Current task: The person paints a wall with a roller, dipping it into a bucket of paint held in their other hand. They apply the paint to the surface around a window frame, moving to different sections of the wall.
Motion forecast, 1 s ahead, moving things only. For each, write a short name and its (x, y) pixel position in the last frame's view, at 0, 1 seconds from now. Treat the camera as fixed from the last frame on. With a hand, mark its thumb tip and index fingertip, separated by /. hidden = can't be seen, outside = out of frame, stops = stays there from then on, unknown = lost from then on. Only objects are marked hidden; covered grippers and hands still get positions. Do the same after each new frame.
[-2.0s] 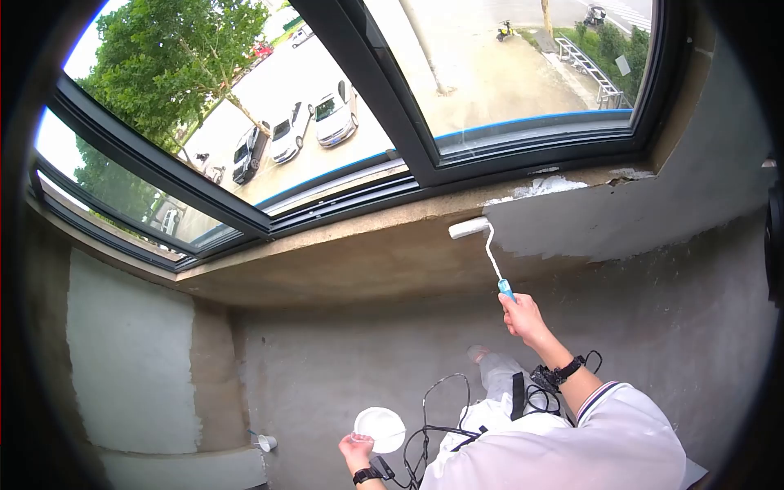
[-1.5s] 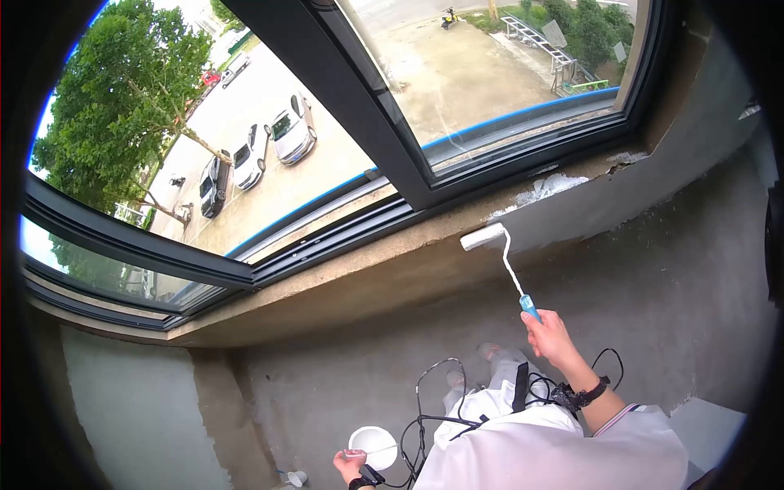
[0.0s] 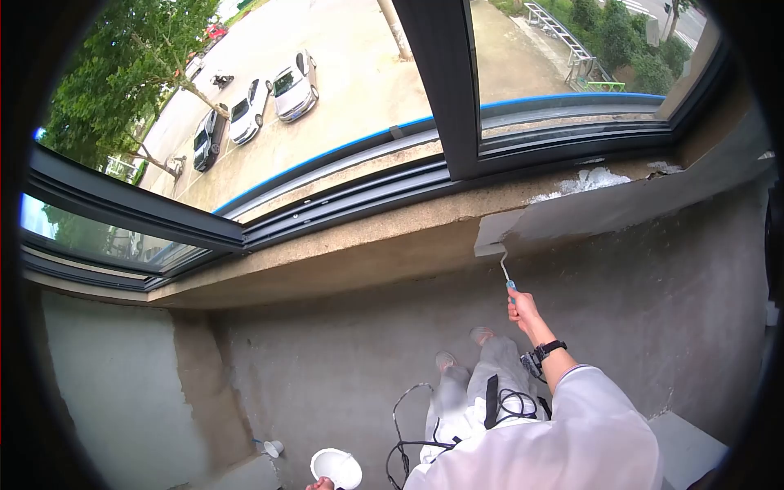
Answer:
small paint roller with blue handle: (503, 265) (549, 260)
small white paint bucket: (336, 469) (327, 437)
left hand: (324, 481)/(316, 484) (312, 446)/(308, 448)
right hand: (510, 287)/(512, 299) (566, 292)/(561, 309)

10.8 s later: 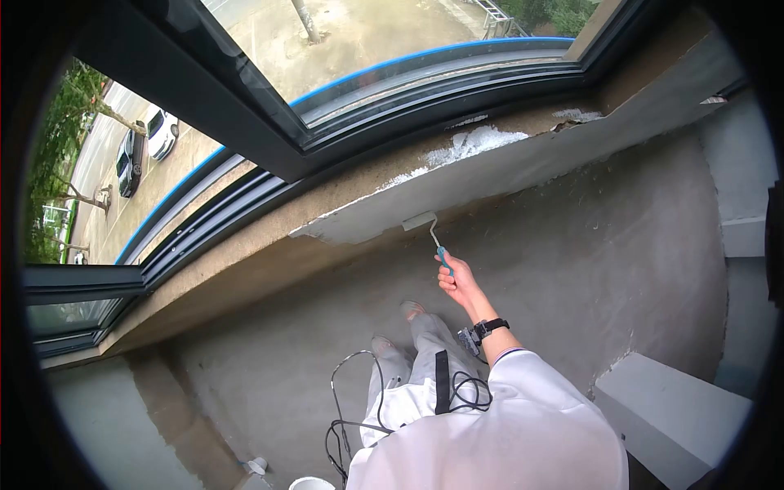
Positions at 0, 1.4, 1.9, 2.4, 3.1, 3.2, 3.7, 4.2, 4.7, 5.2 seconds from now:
small paint roller with blue handle: hidden hidden hidden hidden (377, 269) (362, 283) (348, 288) (334, 293) (320, 298) (320, 298)
small white paint bucket: hidden hidden hidden hidden (296, 464) (295, 461) (288, 451) (281, 440) (274, 428) (292, 460)

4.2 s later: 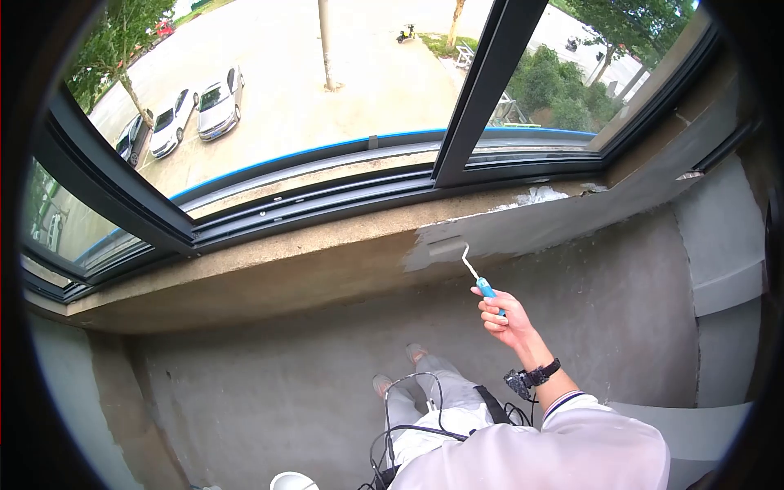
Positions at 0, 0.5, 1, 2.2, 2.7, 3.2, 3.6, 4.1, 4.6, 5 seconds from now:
small paint roller with blue handle: (475, 268) (466, 270) (455, 275) (462, 260) (449, 268) (463, 291) (472, 318) (445, 334) (432, 320) (451, 333)
small white paint bucket: (287, 463) (283, 448) (301, 485) (287, 456) (280, 450) (292, 449) (291, 453) (305, 469) (301, 462) (305, 461)

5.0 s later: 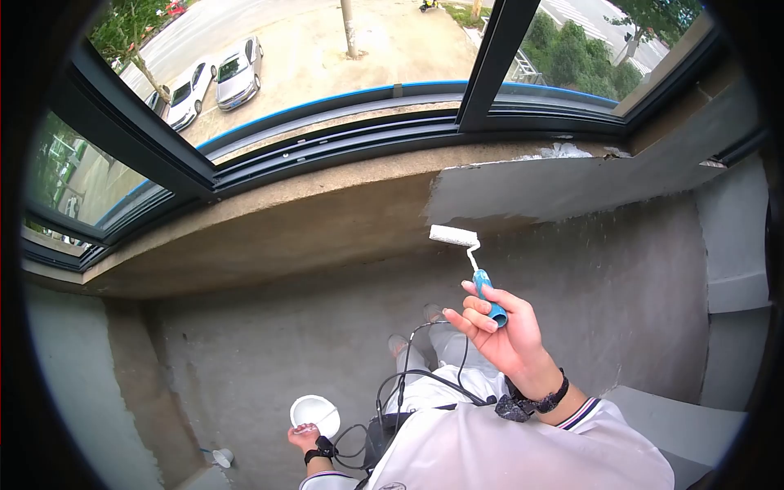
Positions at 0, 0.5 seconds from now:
small paint roller with blue handle: (473, 261) (467, 227)
right hand: (486, 286)/(477, 289) (479, 276)/(467, 265)

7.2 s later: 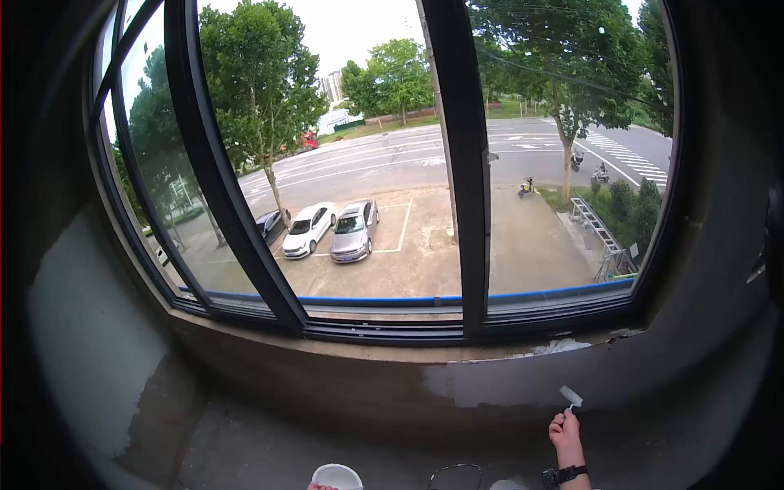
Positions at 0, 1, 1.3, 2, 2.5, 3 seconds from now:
small paint roller with blue handle: (571, 405) (497, 405) (491, 385) (451, 399) (451, 394) (433, 387)
small white paint bucket: (337, 479) (391, 414) (373, 421) (295, 449) (271, 438) (293, 424)
left hand: (323, 483)/(322, 481) (374, 419)/(372, 418) (354, 422)/(351, 422) (275, 448)/(275, 451) (271, 436)/(268, 435) (292, 424)/(289, 422)
right hand: (568, 408)/(564, 415) (514, 436)/(506, 438) (504, 420)/(498, 418) (450, 418)/(454, 420) (454, 407)/(452, 410) (437, 406)/(438, 408)

